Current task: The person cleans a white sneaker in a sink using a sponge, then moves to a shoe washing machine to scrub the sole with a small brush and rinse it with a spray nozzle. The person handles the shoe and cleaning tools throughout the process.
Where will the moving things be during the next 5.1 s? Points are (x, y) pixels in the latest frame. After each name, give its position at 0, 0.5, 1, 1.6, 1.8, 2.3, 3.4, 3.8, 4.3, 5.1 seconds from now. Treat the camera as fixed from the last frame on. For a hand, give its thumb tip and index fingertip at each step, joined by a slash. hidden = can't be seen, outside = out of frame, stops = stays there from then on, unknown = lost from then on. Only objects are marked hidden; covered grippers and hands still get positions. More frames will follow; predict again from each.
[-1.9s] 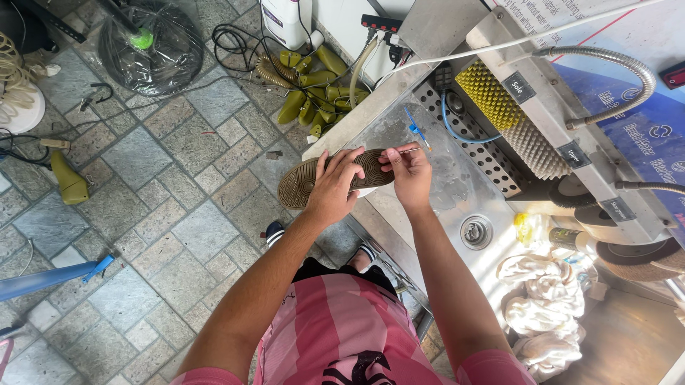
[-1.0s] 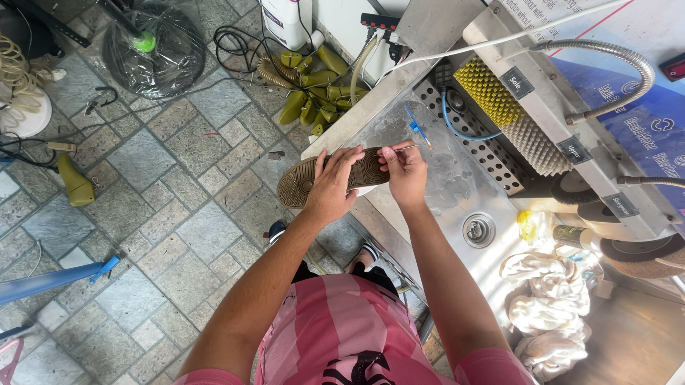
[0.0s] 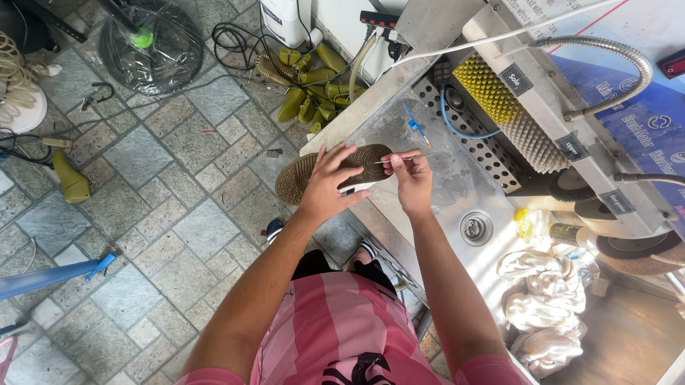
thin metal pick: (395, 159) (391, 164) (392, 168) (390, 163) (389, 163) (384, 162) (372, 166) (380, 155) (382, 168) (389, 176)
left hand: (369, 195)/(361, 174) (363, 203)/(352, 198) (358, 187)/(361, 177) (356, 185)/(355, 166) (355, 187)/(352, 160) (355, 188)/(354, 153) (357, 189)/(350, 146) (356, 189)/(351, 147) (356, 188)/(353, 158) (356, 188)/(353, 161)
right hand: (395, 156)/(396, 157) (387, 162)/(388, 163) (392, 162)/(393, 163) (381, 166)/(383, 165) (376, 165)/(379, 163) (371, 167)/(374, 166) (361, 167)/(362, 167) (368, 159)/(369, 159) (378, 164)/(381, 165) (378, 178)/(376, 179)

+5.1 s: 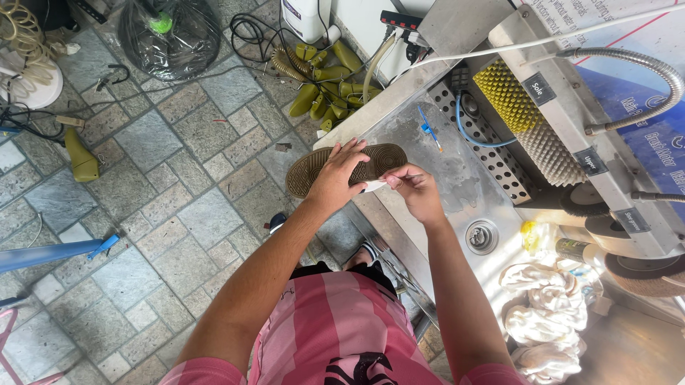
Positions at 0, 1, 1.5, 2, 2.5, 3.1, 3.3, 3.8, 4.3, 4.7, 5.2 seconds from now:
white sneaker with brown sole: (348, 169) (357, 168) (360, 174) (365, 174) (366, 175) (363, 174) (362, 174) (361, 174) stops
thin metal pick: (401, 178) (401, 174) (395, 185) (370, 192) (368, 189) (365, 195) (382, 183) (413, 155) (421, 163) (425, 168) (427, 191)
left hand: (367, 187)/(367, 160) (341, 200)/(316, 138) (332, 213)/(323, 149) (342, 214)/(328, 152) (346, 217)/(329, 153) (338, 215)/(335, 170) (334, 215)/(329, 196) (332, 214)/(324, 171) (324, 206)/(310, 204) (329, 199)/(320, 198) (369, 204)/(359, 154)
right hand: (390, 178)/(388, 179) (398, 170)/(396, 173) (387, 185)/(389, 181) (360, 193)/(361, 190) (359, 191)/(361, 189) (358, 196)/(360, 194) (383, 182)/(382, 185) (415, 151)/(417, 155) (425, 156)/(422, 161) (429, 162)/(426, 168) (427, 188)/(428, 193)

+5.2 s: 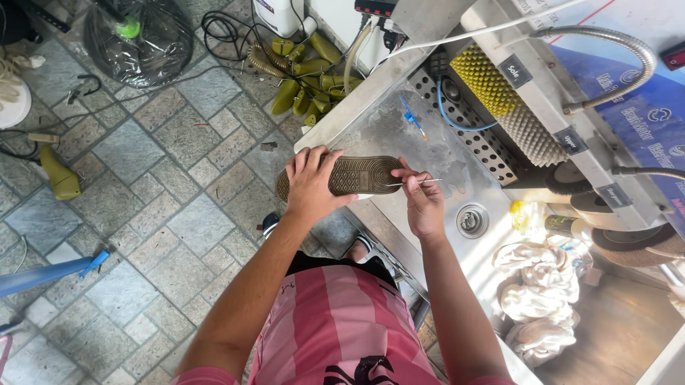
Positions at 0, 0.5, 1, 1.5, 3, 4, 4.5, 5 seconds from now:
thin metal pick: (412, 183) (418, 186) (417, 182) (414, 201) (401, 205) (446, 246) hidden hidden
left hand: (355, 201)/(340, 152) (354, 203)/(337, 157) (355, 205)/(336, 160) (353, 205)/(336, 159) (353, 213)/(340, 162) (281, 190)/(283, 179) (292, 197)/(295, 171) (290, 188)/(297, 167)
right hand: (412, 180)/(413, 185) (420, 185)/(421, 183) (419, 181)/(420, 182) (408, 199)/(410, 198) (388, 200)/(391, 200) (459, 249)/(460, 245) (344, 240)/(333, 222) (317, 235)/(317, 212)

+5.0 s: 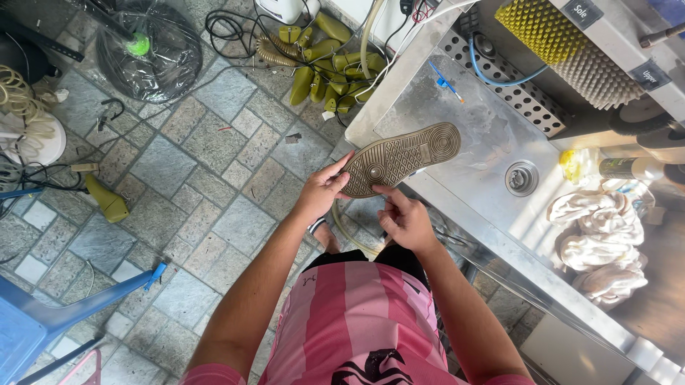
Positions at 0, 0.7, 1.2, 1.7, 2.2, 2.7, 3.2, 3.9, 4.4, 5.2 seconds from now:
white sneaker with brown sole: (398, 158) (398, 159) (398, 156) (408, 150) (417, 129) (441, 109) (405, 70) (312, 62) (291, 91) (397, 111)
blue spray gun with white bottle: hidden hidden hidden hidden hidden hidden outside outside (429, 139) (532, 201)
left hand: (349, 174)/(352, 152) (345, 171)/(352, 152) (344, 176)/(353, 148) (394, 191)/(375, 143) (408, 170)/(386, 117) (431, 151)/(409, 98) (381, 113)/(361, 49) (301, 111)/(253, 44) (289, 143)/(228, 87) (384, 157)/(367, 101)
right hand: (384, 216)/(381, 193) (403, 191)/(398, 191) (456, 194)/(452, 184) (547, 253)/(549, 249) outside outside outside outside (423, 188)/(415, 161) (497, 226)/(499, 217)

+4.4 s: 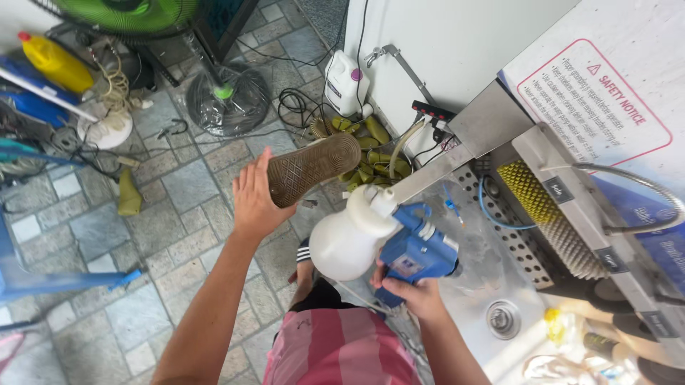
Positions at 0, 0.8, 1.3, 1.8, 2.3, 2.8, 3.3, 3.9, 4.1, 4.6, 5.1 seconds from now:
white sneaker with brown sole: (311, 168) (392, 213) stops
blue spray gun with white bottle: (394, 240) (481, 333) (467, 328) (464, 327) (459, 325) (457, 324) (460, 325) (463, 324) (469, 325) (476, 326) (458, 325)
left hand: (294, 205)/(265, 148) (370, 247)/(370, 196) stops
right hand: (387, 283)/(387, 257) (451, 352)/(456, 344) (441, 347)/(445, 344) (438, 345)/(443, 341) (434, 343)/(443, 335) (435, 346)/(440, 337) (437, 346)/(444, 334) (444, 348)/(449, 342) (448, 347)/(451, 342) (446, 342)/(451, 336) (440, 348)/(444, 332)

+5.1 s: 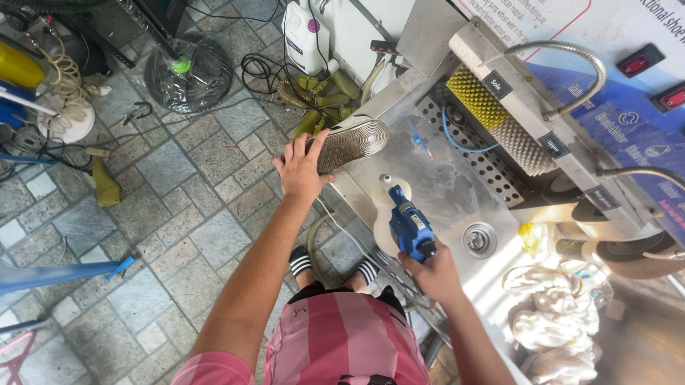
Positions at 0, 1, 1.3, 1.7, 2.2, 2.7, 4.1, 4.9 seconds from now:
blue spray gun with white bottle: (405, 222) (397, 229) (396, 232) (395, 232) (387, 229) (385, 227) stops
right hand: (401, 257)/(405, 242) (395, 263)/(401, 249) (396, 264)/(401, 251) (395, 263)/(402, 242) (390, 261)/(395, 245) (388, 259)/(393, 241) stops

